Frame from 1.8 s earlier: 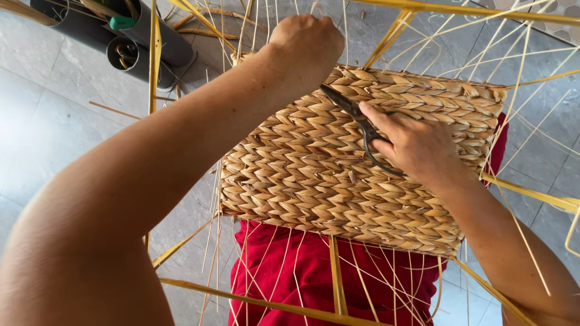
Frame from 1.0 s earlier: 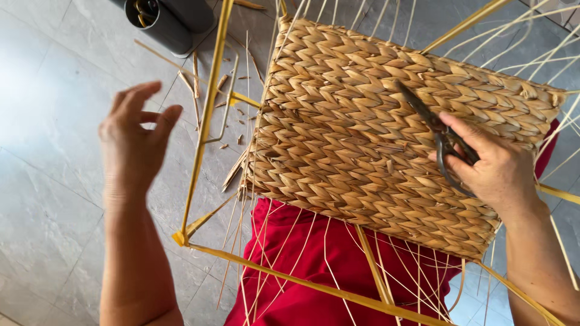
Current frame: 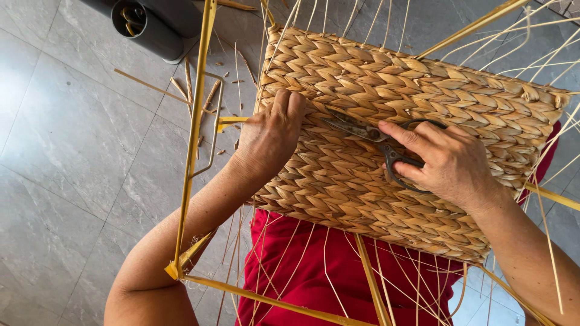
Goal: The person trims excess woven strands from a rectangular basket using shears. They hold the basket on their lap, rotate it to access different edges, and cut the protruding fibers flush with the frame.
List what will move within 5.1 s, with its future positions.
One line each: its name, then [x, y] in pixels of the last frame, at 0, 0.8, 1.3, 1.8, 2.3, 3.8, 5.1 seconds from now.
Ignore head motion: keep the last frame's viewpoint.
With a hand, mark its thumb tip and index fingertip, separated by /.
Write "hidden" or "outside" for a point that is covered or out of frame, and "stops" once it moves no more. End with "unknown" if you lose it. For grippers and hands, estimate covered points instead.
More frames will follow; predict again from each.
woven rectangular basket with yellow frame: [399, 145] [399, 144] [387, 141] [388, 137] [362, 141] [371, 134] [384, 142]
dark metal shears: [381, 139] [406, 144] [508, 225] [520, 303] outside [320, 178] [405, 223]
left hand: [290, 112]/[292, 106] [295, 139]/[292, 134] [229, 151]/[227, 145] [256, 149]/[256, 143] [234, 153]/[234, 144] [254, 161]/[248, 156] [341, 208]/[347, 193]
right hand: [392, 170]/[382, 127] [407, 166]/[404, 130] [511, 255]/[512, 213] [498, 309]/[509, 297] outside [333, 208]/[318, 168] [420, 252]/[406, 208]

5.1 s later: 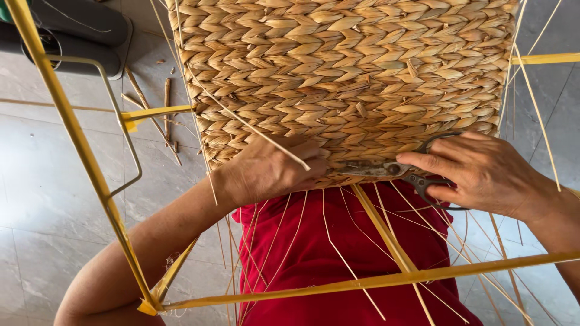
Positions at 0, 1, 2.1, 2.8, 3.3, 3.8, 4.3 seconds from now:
woven rectangular basket with yellow frame: [349, 86] [360, 80] hidden hidden hidden outside outside
dark metal shears: [401, 170] [398, 184] [509, 169] outside outside outside outside
left hand: [317, 182]/[319, 164] [329, 125]/[334, 125] outside unknown
right hand: [427, 195]/[396, 154] [422, 206]/[399, 169] [496, 194]/[526, 155] outside outside outside outside

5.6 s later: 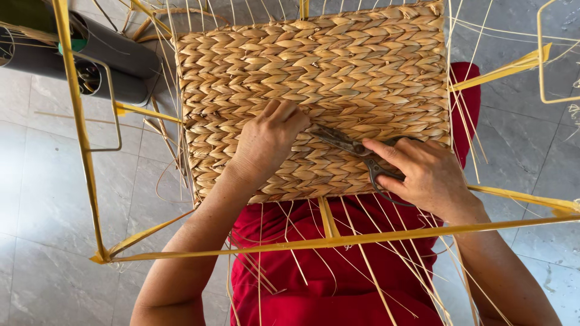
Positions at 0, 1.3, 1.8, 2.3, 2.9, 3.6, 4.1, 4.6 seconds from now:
woven rectangular basket with yellow frame: [317, 107] [273, 219] outside outside outside outside [209, 314] [222, 285]
dark metal shears: [364, 151] [342, 269] outside outside outside hidden hidden hidden
left hand: [293, 123]/[300, 120] outside outside outside outside outside outside outside
right hand: [378, 179]/[366, 140] [342, 284]/[346, 253] outside/[351, 315] outside outside unknown

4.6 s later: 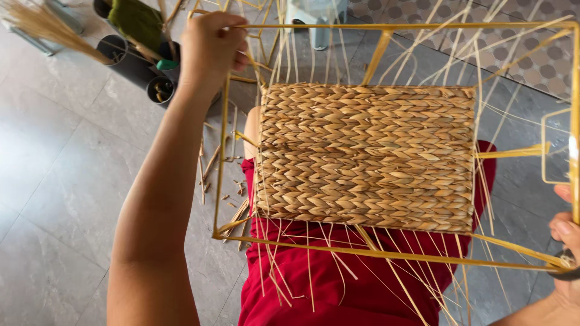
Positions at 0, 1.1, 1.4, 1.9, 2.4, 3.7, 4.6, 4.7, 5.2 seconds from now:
woven rectangular basket with yellow frame: [367, 156] outside outside [385, 111] [384, 162] [418, 204] [425, 203] [423, 200] [424, 206]
dark metal shears: hidden outside outside [542, 206] outside [572, 297] [438, 267] [438, 269] [562, 216]
left hand: [239, 33]/[243, 23] outside/[280, 46] [348, 5]/[328, 76] outside/[493, 1] [443, 55]/[450, 59] [372, 250]/[367, 236] [414, 239]/[405, 228] stops

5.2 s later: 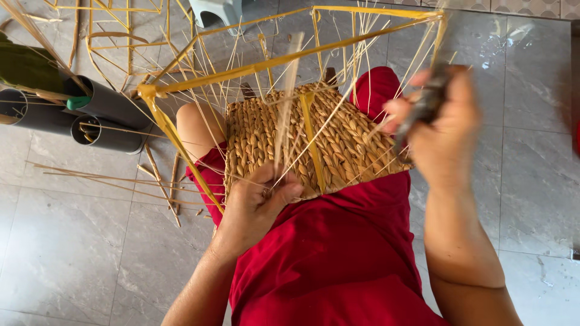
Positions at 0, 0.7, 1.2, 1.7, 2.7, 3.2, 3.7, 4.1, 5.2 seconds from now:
woven rectangular basket with yellow frame: [304, 145] [311, 154] [303, 153] [306, 153] [300, 151] [297, 155] [291, 154] [295, 151] [278, 138]
dark metal shears: [430, 95] [483, 91] [514, 104] [497, 159] [389, 117] [495, 190] [472, 208] [438, 196] [439, 183]
left hand: [295, 186]/[289, 184] [274, 323]/[257, 282] [414, 174]/[393, 157] [365, 126]/[376, 129] [366, 167]/[374, 164] [361, 141]/[364, 127] [346, 146]/[340, 118] [339, 145]/[326, 116] [409, 124]/[389, 123]
right hand: [394, 97]/[422, 79] [434, 84]/[467, 65] [453, 108]/[486, 90] [439, 156]/[462, 132] [374, 135]/[378, 92] [457, 191]/[485, 139] [445, 225]/[460, 188] [415, 209]/[423, 181] [419, 188]/[420, 170]

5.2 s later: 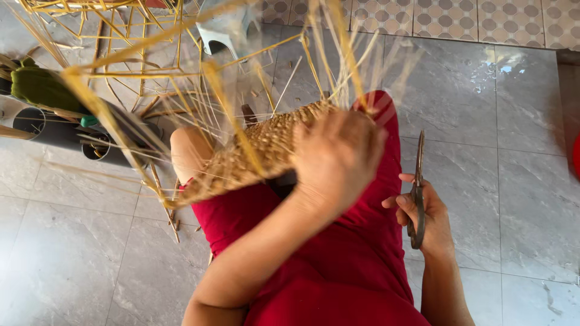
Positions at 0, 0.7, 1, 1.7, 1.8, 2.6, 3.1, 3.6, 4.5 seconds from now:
woven rectangular basket with yellow frame: [267, 145] [228, 128] [298, 95] [291, 178] [286, 186] [283, 192] [296, 187] stops
dark metal shears: [418, 190] [392, 128] [453, 122] [411, 173] [406, 182] [402, 191] [407, 191] [409, 190] [412, 185]
left hand: [377, 132]/[361, 132] outside [68, 131]/[92, 124] [229, 168]/[253, 166] [249, 210]/[243, 189] [240, 212]/[232, 213] [286, 225]/[259, 209] [211, 167]/[224, 172] [265, 115]/[247, 106]
right hand: [399, 195]/[401, 179] [398, 118]/[380, 111] [460, 99]/[448, 87] [379, 172]/[398, 161] [373, 180]/[389, 171] [373, 191]/[388, 184] [376, 191]/[392, 181] stops

